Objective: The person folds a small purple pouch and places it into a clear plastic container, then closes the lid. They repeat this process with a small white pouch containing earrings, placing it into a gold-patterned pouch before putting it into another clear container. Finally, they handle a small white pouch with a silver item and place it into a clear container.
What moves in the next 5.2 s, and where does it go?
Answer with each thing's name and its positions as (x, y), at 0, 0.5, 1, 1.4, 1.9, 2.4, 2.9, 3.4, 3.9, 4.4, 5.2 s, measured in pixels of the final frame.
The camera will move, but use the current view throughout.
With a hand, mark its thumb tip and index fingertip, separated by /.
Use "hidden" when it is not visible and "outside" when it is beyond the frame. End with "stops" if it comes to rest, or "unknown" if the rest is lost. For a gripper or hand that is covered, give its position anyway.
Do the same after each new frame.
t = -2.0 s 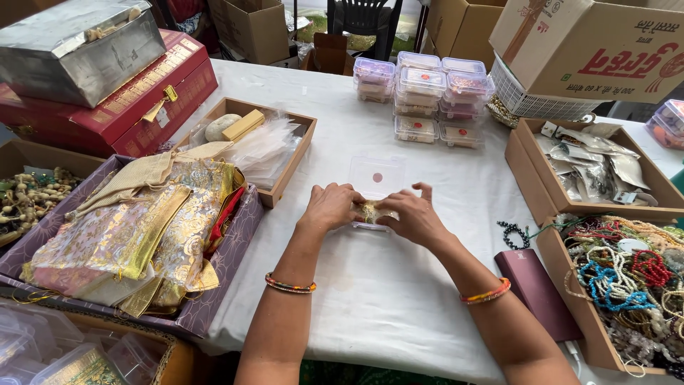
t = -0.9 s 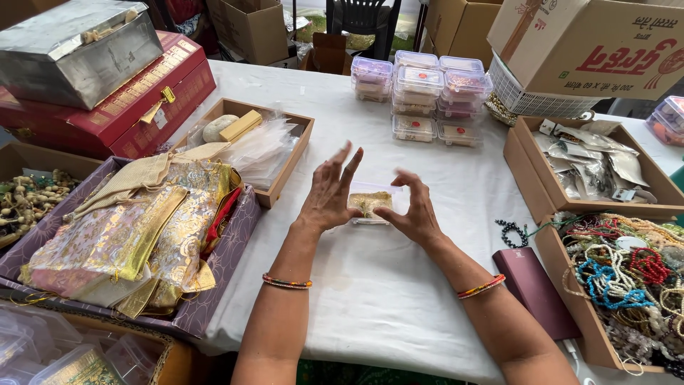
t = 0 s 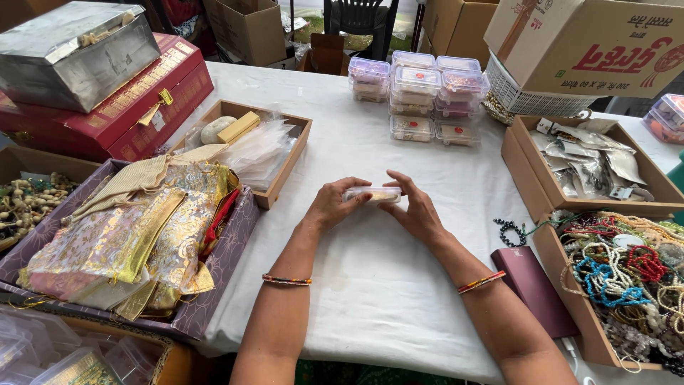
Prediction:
clear plastic container with red sticker: (373, 195) (376, 193) (376, 195) (376, 195) (372, 192) (429, 140) (446, 117) (445, 115) (457, 120) stops
left hand: (372, 199)/(370, 186) (373, 202)/(374, 178) (367, 203)/(371, 181) (369, 225)/(374, 182) (372, 231)/(365, 162) (377, 215)/(365, 167) (376, 212)/(367, 180) (378, 212)/(369, 182) (378, 212)/(370, 180) (373, 211)/(363, 180) (354, 181)/(353, 168)
right hand: (380, 208)/(389, 170) (381, 202)/(391, 164) (377, 215)/(381, 183) (373, 227)/(378, 184) (377, 210)/(382, 177) (437, 164)/(444, 136) (474, 134)/(464, 122) (476, 126)/(462, 120) (597, 139)/(611, 119) (591, 176)/(600, 172) (408, 173)/(417, 164)

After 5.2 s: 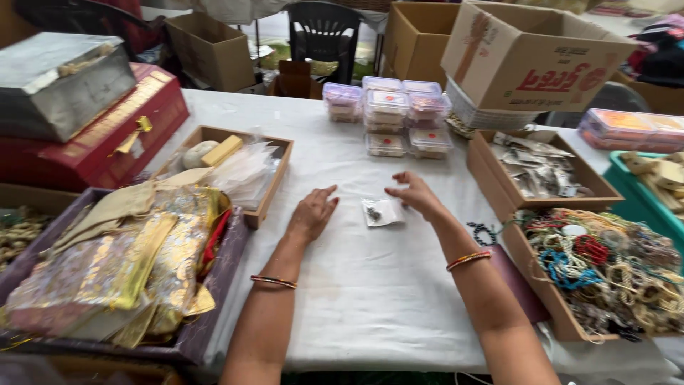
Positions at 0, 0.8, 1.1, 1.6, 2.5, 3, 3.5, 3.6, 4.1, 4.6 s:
small clear packet with earrings on white card: (381, 212) (354, 197) (344, 200) (344, 203) (351, 198) (347, 204) (349, 191) (348, 194) (349, 204) (347, 204)
left hand: (335, 199)/(332, 186) (347, 204)/(344, 198) (334, 188)/(335, 190) (337, 188)/(338, 188) (344, 199)/(348, 190) (341, 193)/(343, 198) (347, 203)/(339, 200) (347, 208)/(341, 206) (346, 212)/(342, 212) (341, 206)/(335, 191)
right hand: (386, 188)/(393, 178) (367, 190)/(369, 188) (351, 211)/(362, 184) (342, 223)/(348, 199) (359, 200)/(360, 189) (358, 197)/(353, 201) (356, 205)/(358, 200) (354, 211)/(358, 207) stops

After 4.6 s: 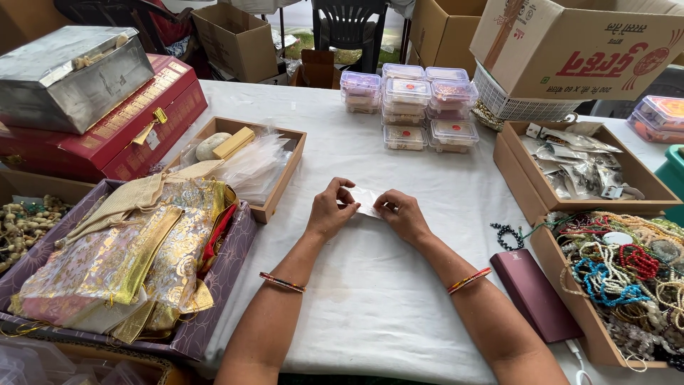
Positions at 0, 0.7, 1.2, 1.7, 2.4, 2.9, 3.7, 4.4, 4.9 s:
left hand: (359, 203)/(354, 188) (356, 200)/(357, 198) (357, 199)/(359, 196) (355, 190)/(359, 190) (369, 205)/(362, 203) (366, 214)/(362, 205) (361, 202)/(357, 200) (356, 188)/(353, 205) (353, 184)/(349, 204)
right hand: (375, 209)/(375, 208) (373, 208)/(371, 201) (378, 199)/(375, 193) (380, 194)/(378, 190) (377, 208)/(377, 203) (371, 215)/(370, 206) (374, 200)/(373, 200) (383, 187)/(373, 201) (387, 180)/(378, 189)

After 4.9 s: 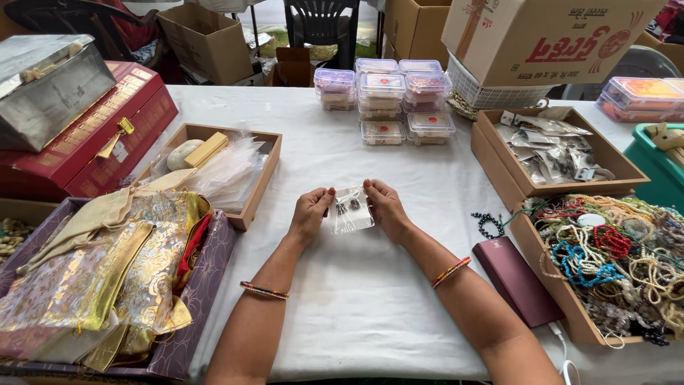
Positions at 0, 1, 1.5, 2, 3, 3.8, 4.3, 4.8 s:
small clear packet with earrings on white card: (351, 210) (347, 196) (348, 200) (348, 201) (352, 202) (350, 200) (343, 204) (351, 205)
left hand: (332, 188)/(330, 209) (335, 186)/(332, 191) (338, 192)/(338, 195) (337, 191)/(338, 200) (340, 191)/(344, 200) (345, 195)/(342, 199) (348, 206)/(346, 201) (346, 209)/(348, 199)
right hand: (367, 182)/(358, 191) (358, 190)/(354, 190) (363, 191)/(358, 198) (362, 189)/(355, 199) (364, 187)/(359, 202) (359, 192)/(349, 198) (355, 198)/(351, 203) (357, 209)/(356, 199)

